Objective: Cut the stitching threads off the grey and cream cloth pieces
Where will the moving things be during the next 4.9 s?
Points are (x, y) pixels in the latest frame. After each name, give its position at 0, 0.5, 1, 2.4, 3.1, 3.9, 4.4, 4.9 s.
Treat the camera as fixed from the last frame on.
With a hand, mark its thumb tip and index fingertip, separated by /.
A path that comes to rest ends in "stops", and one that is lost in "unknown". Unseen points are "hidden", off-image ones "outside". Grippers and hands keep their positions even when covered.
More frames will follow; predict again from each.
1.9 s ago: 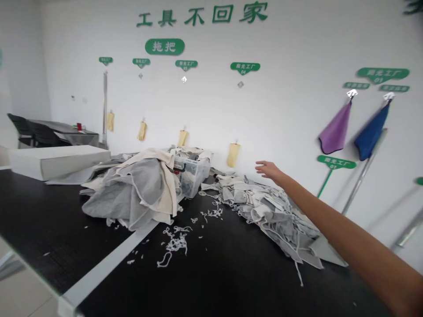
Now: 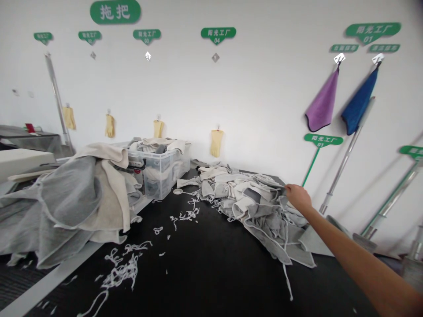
grey cloth piece: (281, 201) (324, 176) outside outside outside outside outside outside
blue thread snips: hidden hidden outside (211, 313) outside outside outside outside
white stitching thread: hidden hidden hidden outside outside outside (261, 299) (271, 315)
right hand: (287, 189)/(284, 188) (344, 139)/(339, 137) (377, 211)/(347, 204) outside outside outside (264, 294)/(255, 283) (273, 307)/(268, 306)

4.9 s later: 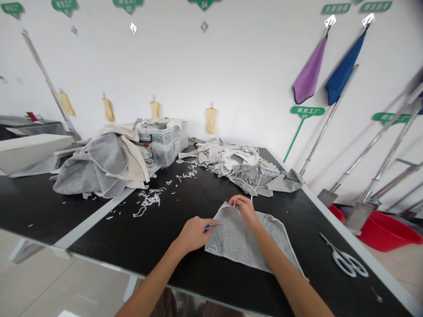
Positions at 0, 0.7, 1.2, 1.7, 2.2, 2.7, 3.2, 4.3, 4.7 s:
blue thread snips: (208, 227) (224, 204) (226, 205) (225, 205) (228, 205) (229, 204) (228, 205) (200, 198) (176, 237)
white stitching thread: (233, 203) (236, 202) (238, 202) (236, 202) (237, 201) (236, 202) (236, 202) (235, 202) (202, 188)
left hand: (213, 227)/(219, 223) (227, 207)/(226, 201) (228, 207)/(227, 202) (228, 207)/(228, 201) (229, 208)/(228, 202) (230, 207)/(228, 204) (228, 207)/(227, 205) (203, 199)/(203, 196) (178, 235)/(183, 229)
right hand: (234, 200)/(232, 201) (237, 199)/(235, 199) (239, 199)/(237, 198) (238, 199)/(236, 198) (237, 199)/(237, 199) (238, 199)/(237, 200) (238, 200)/(238, 201) (238, 197)/(236, 197) (202, 185)/(200, 184)

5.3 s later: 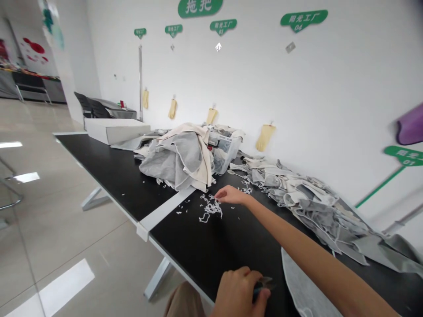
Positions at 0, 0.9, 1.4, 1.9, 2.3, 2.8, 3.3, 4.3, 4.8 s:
grey cloth piece: (309, 289) (309, 289) outside outside outside outside outside outside outside
blue thread snips: (262, 284) (263, 285) (266, 291) (291, 294) (321, 296) (341, 312) (345, 315) (344, 316) (288, 292)
white stitching thread: (306, 312) (306, 312) outside outside outside outside outside outside outside
left hand: (266, 295)/(266, 281) (269, 289)/(268, 281) (273, 294)/(270, 284) (302, 301)/(301, 290) (337, 310)/(337, 298) outside/(345, 308) outside/(343, 310) outside/(333, 310) (294, 301)/(290, 285)
right hand: (220, 202)/(215, 199) (321, 311)/(313, 295) outside outside outside outside outside outside outside

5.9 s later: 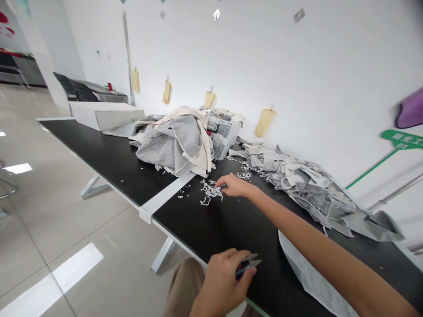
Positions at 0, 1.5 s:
blue thread snips: (247, 264) (345, 268)
left hand: (253, 271)/(254, 257) (359, 276)/(348, 258)
right hand: (223, 190)/(214, 188) (380, 276)/(362, 265)

